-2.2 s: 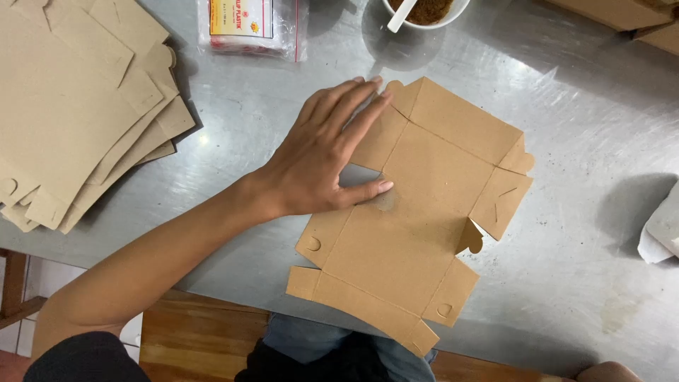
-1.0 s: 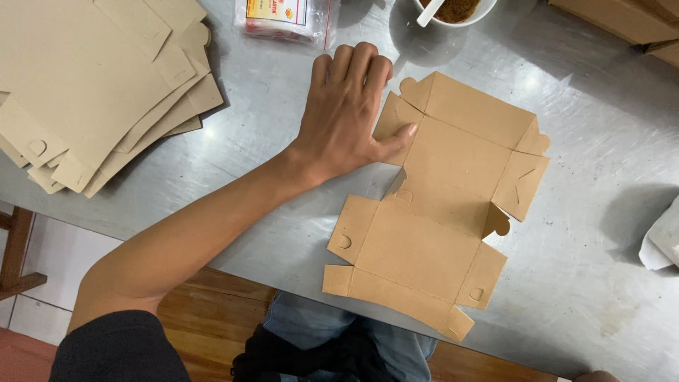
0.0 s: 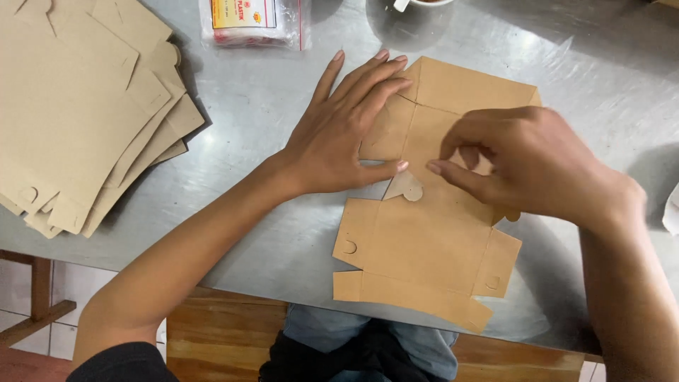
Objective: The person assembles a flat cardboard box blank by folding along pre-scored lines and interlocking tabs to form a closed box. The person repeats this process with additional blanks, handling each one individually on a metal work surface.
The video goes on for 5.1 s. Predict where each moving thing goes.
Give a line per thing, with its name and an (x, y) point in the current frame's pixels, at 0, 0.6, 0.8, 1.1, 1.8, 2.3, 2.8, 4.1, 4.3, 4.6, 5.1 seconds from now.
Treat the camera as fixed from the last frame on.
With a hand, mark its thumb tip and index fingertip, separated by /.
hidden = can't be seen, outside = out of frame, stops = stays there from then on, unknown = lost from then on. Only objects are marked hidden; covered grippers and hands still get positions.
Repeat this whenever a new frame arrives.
brown cardboard box blank: (441, 197) (442, 198) (449, 196) (449, 195) (536, 179) (479, 151) (477, 136) (456, 168) (448, 122) (435, 109) (437, 100)
left hand: (409, 169)/(410, 85) (396, 203)/(412, 91) (394, 213)/(430, 142) (385, 188)/(404, 179) (388, 159)/(395, 150) (390, 135)/(393, 135) (406, 164)/(410, 95) (395, 117)/(391, 149) (383, 70)/(380, 90) (384, 62)/(383, 46) (440, 185)/(442, 174)
right hand: (428, 174)/(446, 169) (419, 175)/(442, 167) (472, 158)/(468, 155) (573, 192)/(550, 177) (572, 212)/(560, 198) (583, 164)/(576, 179) (629, 159)/(624, 112) (457, 222)/(443, 216) (452, 200)/(439, 196) (452, 177)/(436, 176) (458, 145)/(467, 123)

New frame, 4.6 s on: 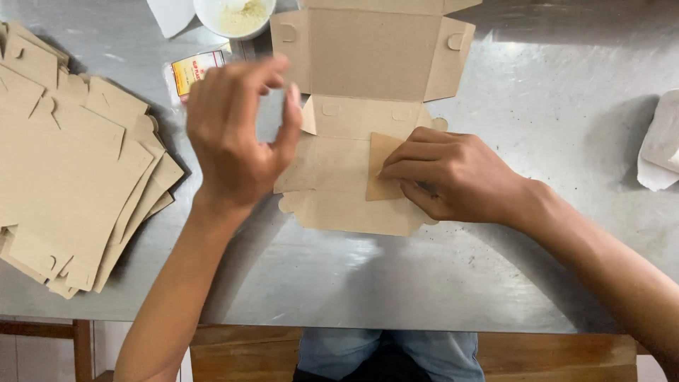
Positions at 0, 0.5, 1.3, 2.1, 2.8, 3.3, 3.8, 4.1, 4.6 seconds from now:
left hand: (295, 90)/(288, 77) (389, 185)/(389, 175) (383, 190)/(384, 163) (384, 191)/(387, 164) (384, 190)/(386, 160) stops
right hand: (398, 176)/(383, 178) (398, 146)/(399, 125) (391, 194)/(392, 120) (398, 139)/(397, 124) (390, 187)/(386, 126) (399, 146)/(394, 123) (396, 154)/(392, 123) (391, 184)/(388, 123) (392, 177)/(388, 123)

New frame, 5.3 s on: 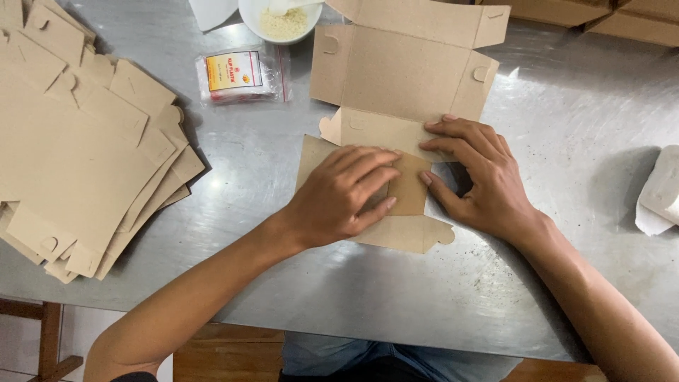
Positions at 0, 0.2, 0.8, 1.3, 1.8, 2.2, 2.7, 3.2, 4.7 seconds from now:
left hand: (395, 200)/(398, 174) (348, 149)/(338, 133) (320, 205)/(305, 138) (328, 173)/(301, 142) (344, 177)/(348, 150) (350, 163)/(339, 117) (346, 193)/(345, 123) (348, 185)/(348, 122) (342, 202)/(349, 125)
right hand: (422, 173)/(423, 147) (416, 187)/(421, 147) (379, 167)/(369, 154) (377, 156)/(371, 153) (390, 160)/(376, 150) stops

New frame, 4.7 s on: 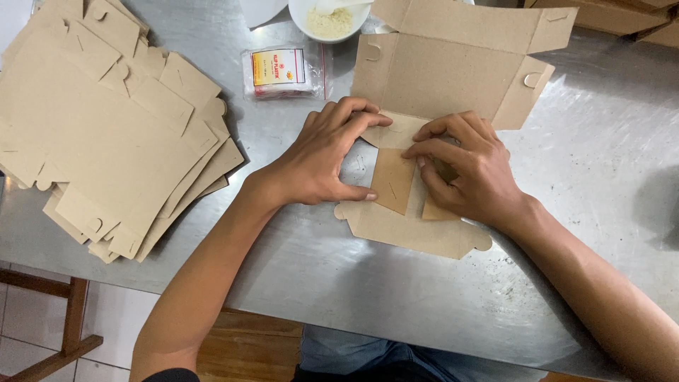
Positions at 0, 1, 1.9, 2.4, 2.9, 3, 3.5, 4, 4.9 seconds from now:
brown cardboard box blank: (431, 131) (429, 132) (432, 132) (432, 133) (433, 134) (432, 133) (431, 134) (431, 135) (457, 151)
left hand: (375, 202)/(386, 126) (377, 170)/(384, 115) (376, 194)/(385, 117) (381, 186)/(385, 118) (383, 153)/(383, 122) (382, 162)/(385, 124) (376, 198)/(386, 124) (379, 166)/(385, 125) (378, 176)/(380, 163)
right hand: (424, 159)/(414, 157) (422, 160)/(412, 157) (423, 160)/(414, 158) (423, 161)/(412, 158) (424, 160)/(412, 157) (424, 161)/(413, 157) (424, 160)/(412, 157) (432, 155)/(413, 154) (532, 189)/(528, 195)

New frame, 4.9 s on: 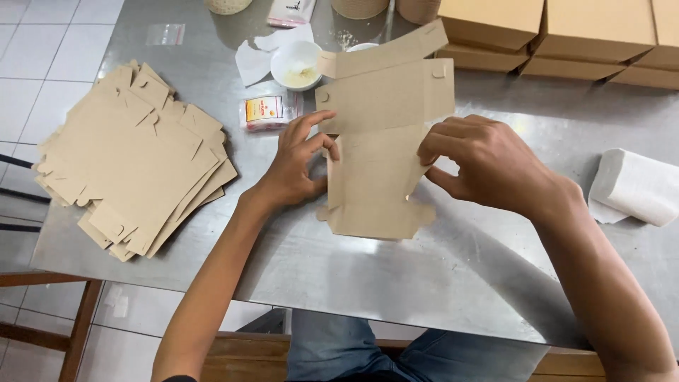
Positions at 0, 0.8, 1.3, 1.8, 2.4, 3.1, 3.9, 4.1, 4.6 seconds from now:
brown cardboard box blank: (382, 143) (365, 179) (360, 222) (359, 212) stops
left hand: (335, 173)/(334, 161) (302, 150)/(284, 137) (372, 180)/(372, 153) (380, 168)/(376, 152) stops
right hand: (431, 161)/(427, 164) (441, 179)/(446, 189) (407, 189)/(428, 191) (397, 183)/(392, 166) (388, 182)/(380, 131) (394, 157)/(383, 134) (390, 202)/(379, 136) (389, 190)/(379, 135) (393, 160)/(383, 134)

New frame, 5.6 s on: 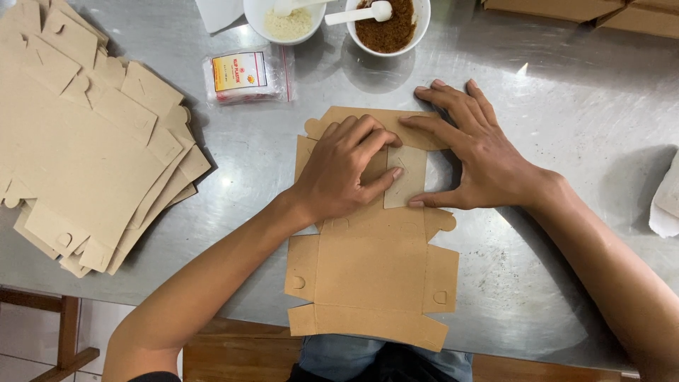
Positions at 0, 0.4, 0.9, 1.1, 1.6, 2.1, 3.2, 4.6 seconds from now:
brown cardboard box blank: (373, 224) (373, 224) (373, 224) (373, 224) (372, 224) (372, 225) (372, 225) (356, 229)
left hand: (400, 171)/(395, 149) (400, 170)/(395, 149) (400, 171)/(395, 149) (400, 172)/(395, 150) (400, 171)/(394, 149) (400, 171)/(394, 148) (342, 169)/(346, 138) (317, 188)/(314, 128)
right hand: (411, 206)/(403, 117) (418, 157)/(406, 119) (411, 187)/(404, 119) (409, 200)/(403, 120) (420, 153)/(405, 121) (413, 176)/(403, 122) (417, 155)/(404, 124) (329, 161)/(316, 131)

